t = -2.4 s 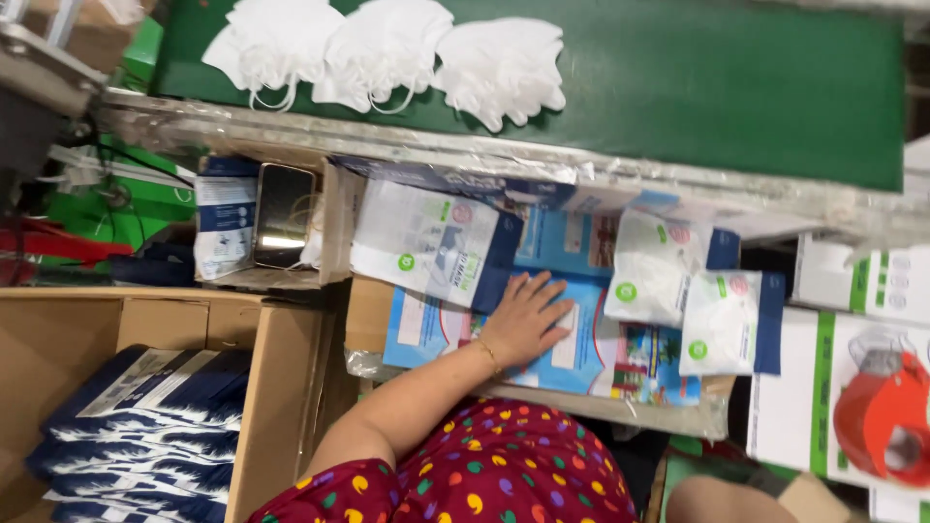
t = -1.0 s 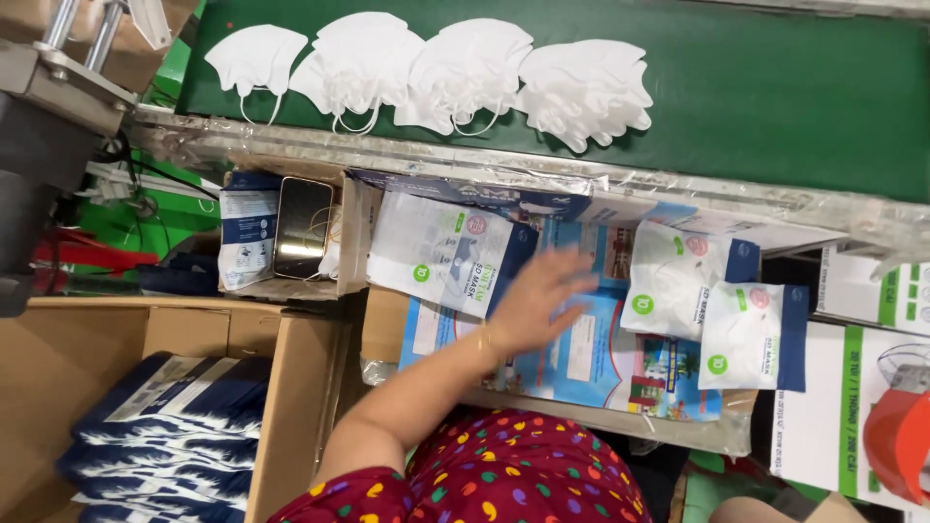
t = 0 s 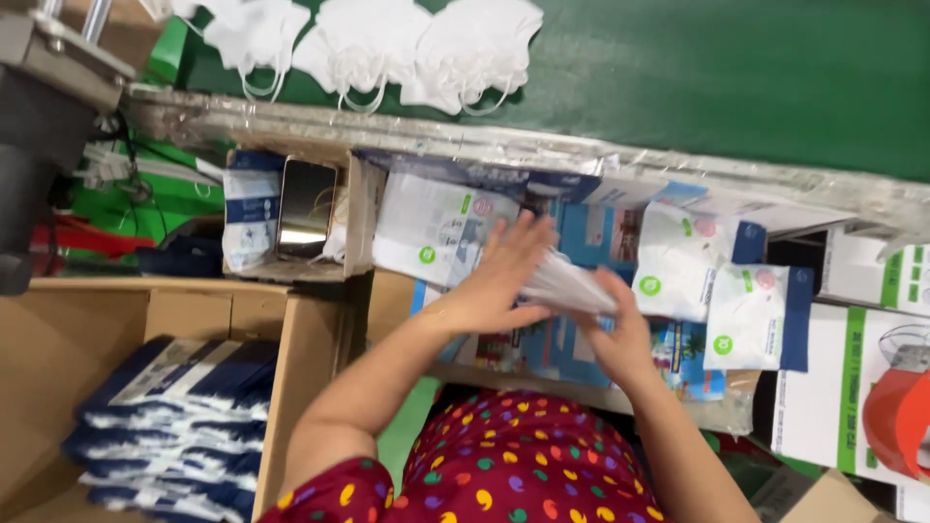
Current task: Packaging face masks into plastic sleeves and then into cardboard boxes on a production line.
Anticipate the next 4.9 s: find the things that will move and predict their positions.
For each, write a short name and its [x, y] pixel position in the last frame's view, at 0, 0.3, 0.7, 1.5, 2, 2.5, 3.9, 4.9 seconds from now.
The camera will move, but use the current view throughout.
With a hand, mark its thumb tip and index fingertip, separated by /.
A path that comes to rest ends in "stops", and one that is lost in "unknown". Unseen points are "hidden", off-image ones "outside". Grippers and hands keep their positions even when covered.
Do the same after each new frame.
stack of white masks: [567, 286] [564, 295] [712, 445] [582, 310] [548, 309] hidden hidden hidden
filled white and navy mask pouch: [690, 261] [690, 261] [690, 261] [690, 261] [690, 261] [690, 261] [694, 215] [704, 326]
filled white and navy mask pouch: [756, 317] [756, 317] [756, 317] [756, 317] [756, 317] [756, 317] [676, 260] [687, 333]
white and navy mask sleeve: [443, 232] [443, 232] [441, 233] [512, 266] [528, 334] [542, 353] [681, 270] [694, 344]
left hand: [538, 296]/[533, 218] [542, 303]/[566, 258] [503, 269]/[505, 242] [540, 303]/[530, 300] [535, 287]/[531, 283] [556, 324]/[559, 311] [664, 265]/[619, 220] [640, 348]/[668, 291]
right hand: [579, 307]/[600, 269] [544, 315]/[570, 272] [605, 350]/[596, 319] [570, 296]/[580, 287] [555, 341]/[550, 320] [561, 343]/[569, 308] [717, 259]/[745, 244] [703, 371]/[739, 330]

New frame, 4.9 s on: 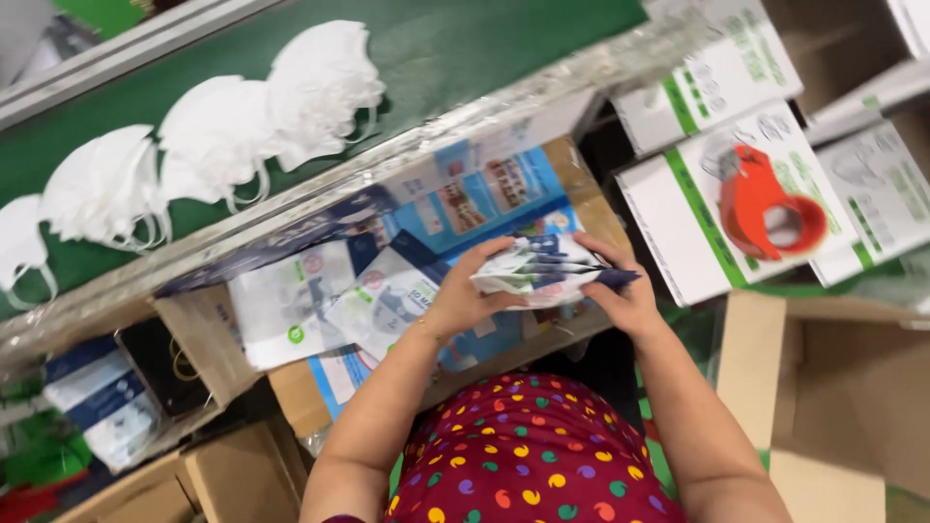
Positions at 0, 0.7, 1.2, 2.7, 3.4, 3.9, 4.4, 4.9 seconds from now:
stack of white masks: [323, 90] [323, 90] [323, 90] [349, 82] [479, 230] [502, 270] [496, 246] [546, 234]
filled white and navy mask pouch: [549, 259] [823, 345] [796, 399] hidden hidden hidden hidden hidden
filled white and navy mask pouch: [549, 269] [814, 348] [789, 401] hidden hidden hidden hidden hidden
white and navy mask sleeve: [549, 279] [815, 348] [790, 401] hidden hidden hidden hidden hidden
white and navy mask sleeve: [385, 298] [385, 298] [385, 298] [385, 298] [385, 298] [385, 298] [385, 298] [401, 280]
left hand: [523, 305]/[514, 244] [564, 329]/[566, 269] [544, 303]/[547, 273] [406, 125]/[357, 57] [436, 261]/[393, 205] [479, 278]/[489, 232] [461, 274]/[449, 233] [451, 293]/[442, 271]
right hand: [579, 292]/[584, 241] [829, 331]/[827, 323] [830, 400]/[827, 401] [786, 375]/[790, 350] [500, 241]/[506, 210] [506, 282]/[508, 236] [512, 263]/[505, 244] [547, 255]/[542, 233]

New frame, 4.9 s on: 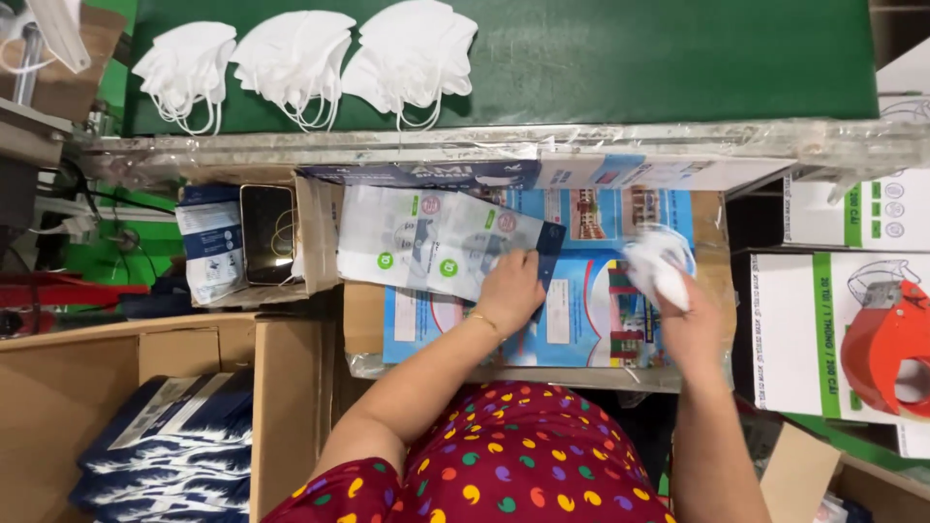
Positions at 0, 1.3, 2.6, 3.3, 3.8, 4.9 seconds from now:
stack of white masks: [657, 270] [585, 287] hidden hidden hidden hidden
stack of white masks: [411, 58] [411, 58] [559, 11] [540, 290] [543, 278] [519, 299]
white and navy mask sleeve: [491, 250] [545, 315] [652, 236] [646, 247] stops
white and navy mask sleeve: hidden [413, 236] [413, 236] [413, 236] [413, 236] [461, 238]
left hand: [537, 285]/[537, 260] [564, 270]/[559, 262] [544, 59]/[543, 17] [519, 299]/[545, 234] [526, 284]/[547, 234] [485, 262]/[476, 263]
right hand: [652, 291]/[658, 269] [582, 317]/[574, 304] [678, 277]/[708, 248] [544, 297]/[554, 260] [532, 305]/[550, 256] [527, 301]/[527, 273]

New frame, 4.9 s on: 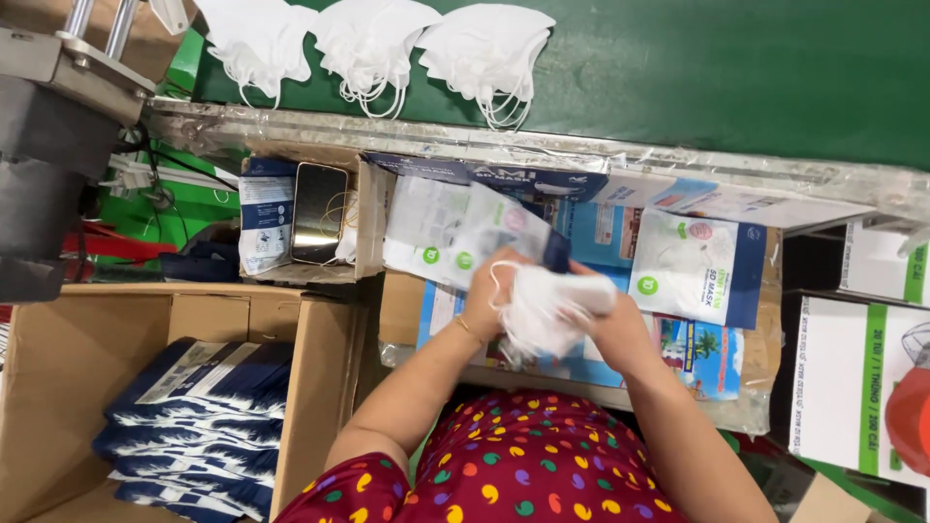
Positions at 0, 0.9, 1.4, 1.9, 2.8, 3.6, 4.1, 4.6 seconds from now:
stack of white masks: [487, 51] [487, 51] [487, 51] [479, 61] [567, 300] [567, 299] [571, 312] [647, 386]
white and navy mask sleeve: [506, 240] [546, 325] [552, 338] [698, 271] stops
left hand: [523, 267]/[515, 267] [574, 292]/[569, 284] [577, 307]/[573, 300] [543, 118]/[526, 46] [552, 332]/[568, 260] [548, 320]/[557, 241] [549, 331]/[583, 269] [504, 266]/[513, 237]
right hand: [562, 311]/[565, 283] [578, 336]/[567, 320] [582, 316]/[581, 302] [740, 278]/[737, 281] [557, 323]/[592, 273] [568, 317]/[589, 279] [549, 335]/[578, 287] [645, 337]/[637, 316]

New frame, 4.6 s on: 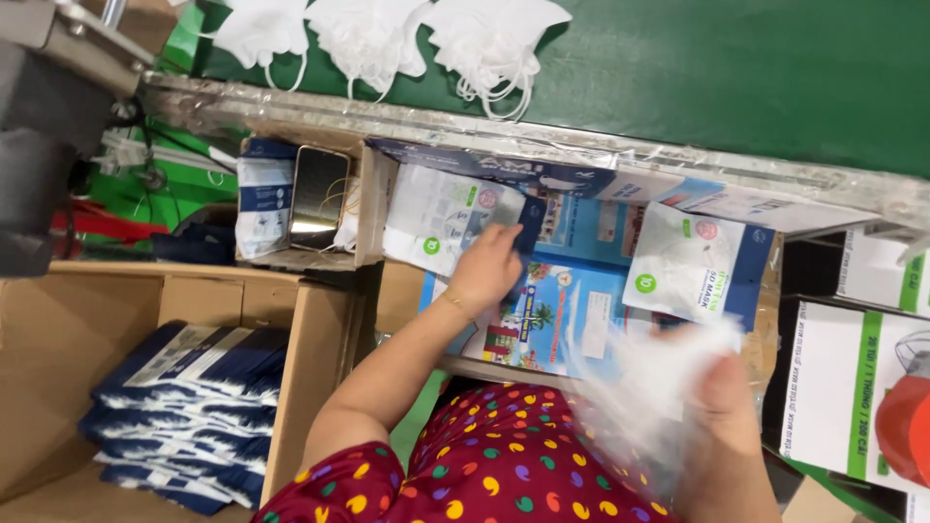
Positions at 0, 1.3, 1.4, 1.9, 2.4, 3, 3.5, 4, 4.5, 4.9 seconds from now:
stack of white masks: [654, 385] [582, 281] [588, 286] hidden hidden hidden hidden hidden hidden hidden
stack of white masks: [491, 36] [491, 36] [491, 36] [491, 36] [491, 36] [491, 36] [491, 36] [491, 36] [595, 93] [566, 295]
white and navy mask sleeve: [458, 225] [547, 294] [542, 308] [555, 312] [568, 332] [592, 318] [703, 283] [706, 272] [715, 272] [715, 272]
left hand: [513, 258]/[524, 229] [555, 266]/[553, 242] [557, 265]/[555, 243] [559, 265]/[555, 261] [586, 308]/[582, 300] [597, 269]/[598, 266] [676, 284]/[662, 238] [624, 178]/[647, 123] [554, 148]/[563, 121] [537, 315]/[566, 242]
right hand: [651, 337]/[644, 315] [573, 307]/[576, 283] [574, 310]/[581, 287] [570, 329]/[575, 311] [592, 314]/[594, 302] [637, 320]/[638, 320] [736, 291]/[767, 278] [681, 281]/[706, 255] [659, 283]/[734, 233] [567, 317]/[598, 260]

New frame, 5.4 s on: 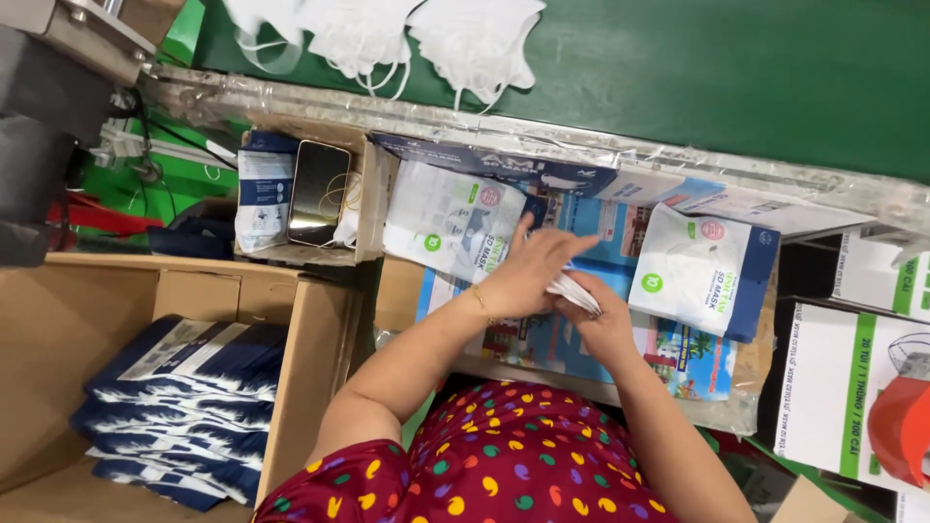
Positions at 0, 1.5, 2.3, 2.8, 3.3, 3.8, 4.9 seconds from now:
stack of white masks: [477, 41] [477, 41] [477, 41] [477, 41] [477, 41] [556, 13] [596, 297]
white and navy mask sleeve: [458, 222] [527, 245] [550, 322] [551, 350] [639, 266] [717, 278] [720, 269]
left hand: [561, 301]/[591, 245] [552, 296]/[546, 286] [570, 288]/[566, 287] [575, 309]/[574, 297] [553, 204]/[548, 179] [510, 74]/[509, 56] [547, 303]/[586, 262]
right hand: [555, 309]/[568, 275] [582, 292]/[590, 281] [571, 338]/[562, 325] [578, 322]/[582, 301] [691, 275]/[684, 284] [764, 284]/[801, 271] [573, 312]/[573, 290]

